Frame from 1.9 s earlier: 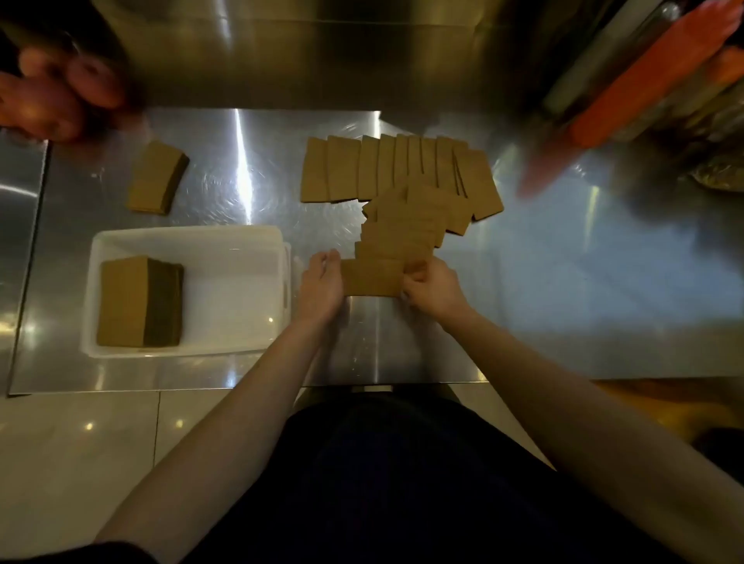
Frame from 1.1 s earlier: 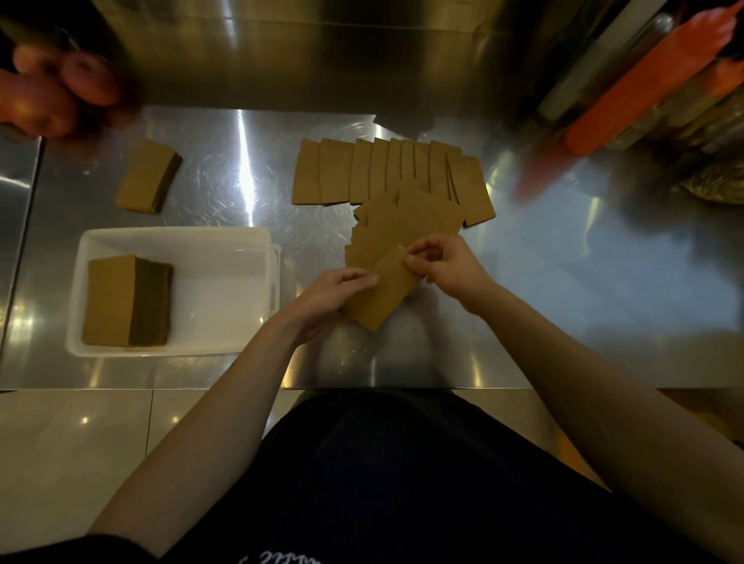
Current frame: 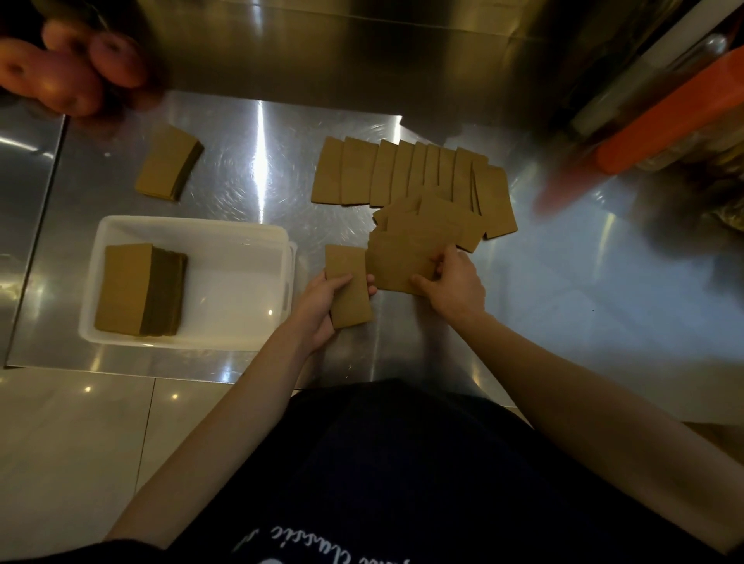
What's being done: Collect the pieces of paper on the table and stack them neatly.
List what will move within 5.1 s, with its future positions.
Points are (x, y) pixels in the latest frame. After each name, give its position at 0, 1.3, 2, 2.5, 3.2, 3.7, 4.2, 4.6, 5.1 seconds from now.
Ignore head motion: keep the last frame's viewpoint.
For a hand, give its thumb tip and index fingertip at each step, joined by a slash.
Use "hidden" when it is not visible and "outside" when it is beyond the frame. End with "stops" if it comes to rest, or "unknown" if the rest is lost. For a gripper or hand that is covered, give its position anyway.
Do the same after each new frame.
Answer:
stack of brown paper pieces: (348, 286) (345, 289) (344, 289) (345, 288) (350, 282) (363, 301) (363, 287) (350, 292) (346, 295)
bunch of brown paper pieces: (405, 264) (406, 259) (412, 256) (414, 260) (434, 252) (386, 263) hidden hidden hidden
bunch of brown paper pieces: (451, 221) (451, 221) (451, 221) (451, 221) (451, 221) (451, 221) (451, 221) (432, 235) (433, 254)
left hand: (351, 274)/(356, 267) (352, 275)/(356, 274) (349, 275)/(355, 272) (352, 273)/(357, 273) (335, 246)/(365, 251) (360, 229)/(411, 252) (365, 247)/(387, 252) (354, 251)/(365, 247) (353, 257)/(362, 247)
right hand: (410, 276)/(435, 264) (424, 264)/(445, 254) (425, 260)/(453, 252) (427, 264)/(451, 256) (458, 252)/(451, 232) (396, 247)/(388, 208) (419, 247)/(431, 222) (425, 244)/(463, 233) (428, 264)/(438, 257)

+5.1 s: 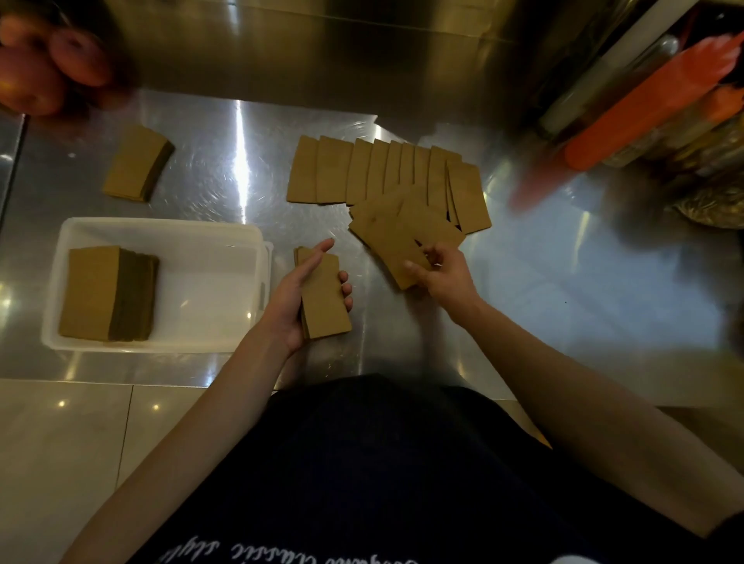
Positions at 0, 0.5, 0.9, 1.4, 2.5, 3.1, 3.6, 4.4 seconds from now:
stack of brown paper pieces: (323, 293) (322, 295) (323, 296) (322, 298) (331, 285) (352, 313) (354, 280) (326, 285)
bunch of brown paper pieces: (403, 248) (428, 232) (440, 244) (419, 253) (416, 266) (352, 286) hidden hidden
left hand: (329, 255)/(339, 245) (326, 256)/(337, 245) (330, 259)/(341, 248) (330, 261)/(340, 248) (336, 244)/(349, 244) (355, 239)/(401, 270) (352, 276)/(387, 257) (310, 233)/(340, 238)
right hand: (405, 260)/(415, 254) (437, 246)/(456, 227) (448, 262)/(457, 242) (443, 257)/(442, 243) (436, 250)/(426, 238) (388, 248)/(361, 219) (391, 224)/(379, 194) (409, 228)/(425, 206)

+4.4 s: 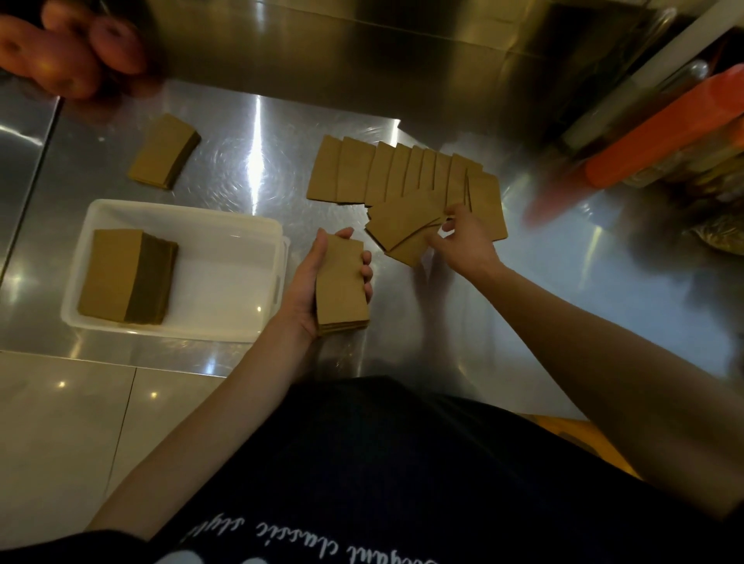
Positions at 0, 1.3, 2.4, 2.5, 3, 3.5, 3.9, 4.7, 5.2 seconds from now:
stack of brown paper pieces: (342, 283) (327, 283) (329, 289) (330, 288) (337, 291) (355, 317) (380, 305) (384, 301) (388, 281)
bunch of brown paper pieces: (407, 222) (399, 225) (413, 249) (412, 248) (422, 255) (377, 285) hidden hidden hidden
left hand: (330, 230)/(358, 238) (305, 228)/(336, 231) (314, 235)/(340, 237) (313, 235)/(339, 238) (324, 235)/(350, 241) (336, 243)/(384, 262) (361, 252)/(407, 273) (363, 238)/(400, 255) (367, 217)/(403, 238)
right hand: (426, 233)/(443, 213) (410, 216)/(434, 205) (420, 245)/(445, 208) (420, 241)/(442, 207) (439, 241)/(443, 213) (384, 264)/(381, 228) (384, 282)/(387, 242) (467, 251)/(481, 223) (487, 224)/(495, 200)

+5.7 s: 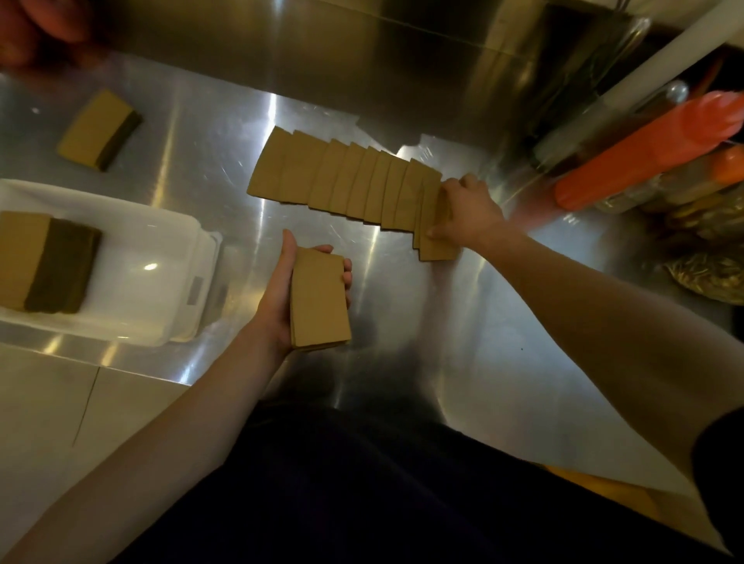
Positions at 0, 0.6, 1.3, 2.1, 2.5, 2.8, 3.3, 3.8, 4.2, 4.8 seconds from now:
stack of brown paper pieces: (320, 298) (325, 300) (312, 305) (291, 303) (276, 294) (276, 299) (273, 291) (261, 304) (257, 293) (256, 279)
bunch of brown paper pieces: (436, 221) (437, 218) (418, 196) (410, 237) (356, 259) (297, 277) hidden hidden hidden hidden
left hand: (296, 231)/(336, 252) (299, 234)/(339, 254) (284, 242)/(323, 260) (263, 237)/(306, 257) (245, 224)/(295, 240) (243, 228)/(308, 242) (243, 224)/(307, 244) (245, 267)/(303, 242) (235, 253)/(288, 225) (234, 233)/(282, 219)
right hand: (426, 234)/(448, 188) (428, 223)/(449, 172) (411, 200)/(431, 155) (416, 230)/(422, 205) (356, 254)/(362, 211) (287, 271)/(296, 219) (266, 280)/(270, 226) (258, 286)/(275, 255) (326, 235)/(343, 209) (380, 209)/(397, 184)

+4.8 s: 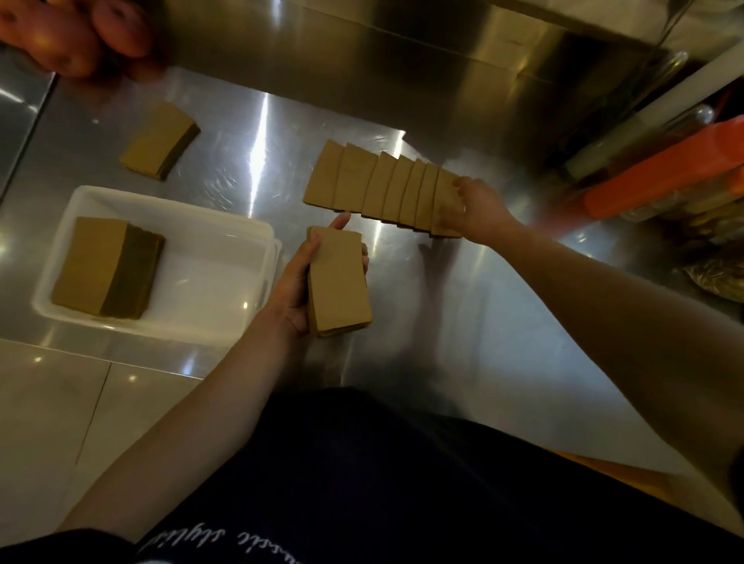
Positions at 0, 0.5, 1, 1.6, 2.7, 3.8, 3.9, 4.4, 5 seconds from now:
stack of brown paper pieces: (338, 280) (346, 270) (350, 273) (339, 277) (337, 286) (338, 304) (340, 306) (350, 305) (342, 311)
bunch of brown paper pieces: (443, 202) (448, 202) (454, 209) (434, 210) (431, 221) (354, 283) (353, 285) hidden hidden
left hand: (333, 235)/(354, 224) (344, 223)/(359, 216) (349, 227)/(367, 219) (339, 232)/(355, 221) (334, 242)/(350, 229) (327, 262)/(369, 260) (328, 264)/(370, 262) (333, 277)/(365, 259) (322, 283)/(367, 263)
right hand: (434, 217)/(447, 193) (442, 218)/(462, 172) (445, 218)/(463, 181) (429, 216)/(452, 172) (439, 213)/(446, 191) (353, 272)/(348, 214) (352, 273)/(346, 214) (342, 291)/(340, 237) (335, 292)/(351, 267)

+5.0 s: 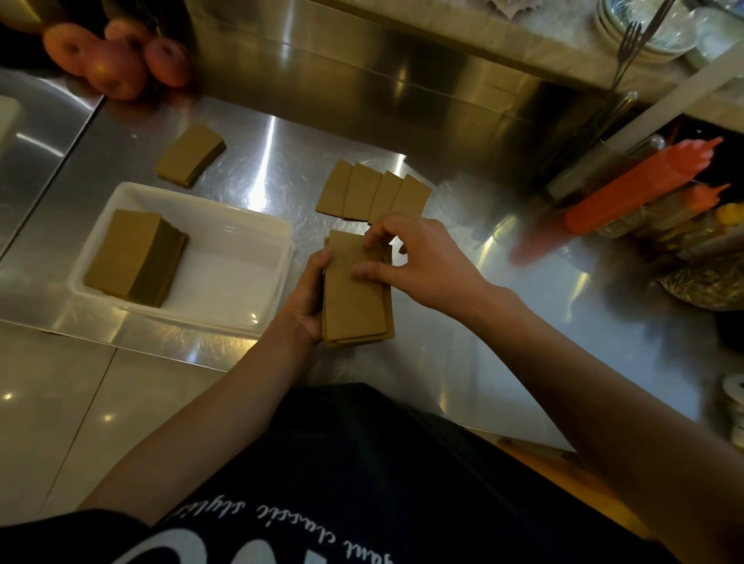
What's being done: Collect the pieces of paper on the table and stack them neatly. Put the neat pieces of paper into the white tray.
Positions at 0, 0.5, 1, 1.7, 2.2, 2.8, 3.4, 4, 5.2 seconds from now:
stack of brown paper pieces: (357, 287) (331, 277) (314, 246) (320, 242) (312, 240) (301, 239) (283, 241) (277, 246) (211, 258)
bunch of brown paper pieces: (372, 194) (372, 194) (374, 196) (377, 195) (374, 200) (359, 196) (341, 196) (355, 191) hidden
left hand: (343, 254)/(377, 254) (310, 234)/(362, 235) (290, 203)/(338, 210) (302, 195)/(336, 204) (292, 194)/(326, 202) (277, 191)/(314, 199) (255, 198)/(294, 199) (249, 202)/(292, 203) (170, 218)/(243, 219)
right hand: (353, 264)/(366, 246) (398, 206)/(405, 192) (403, 205)/(418, 186) (392, 186)/(405, 167) (385, 197)/(397, 176) (364, 198)/(378, 172) (342, 193)/(357, 163) (369, 186)/(373, 163) (208, 235)/(251, 184)

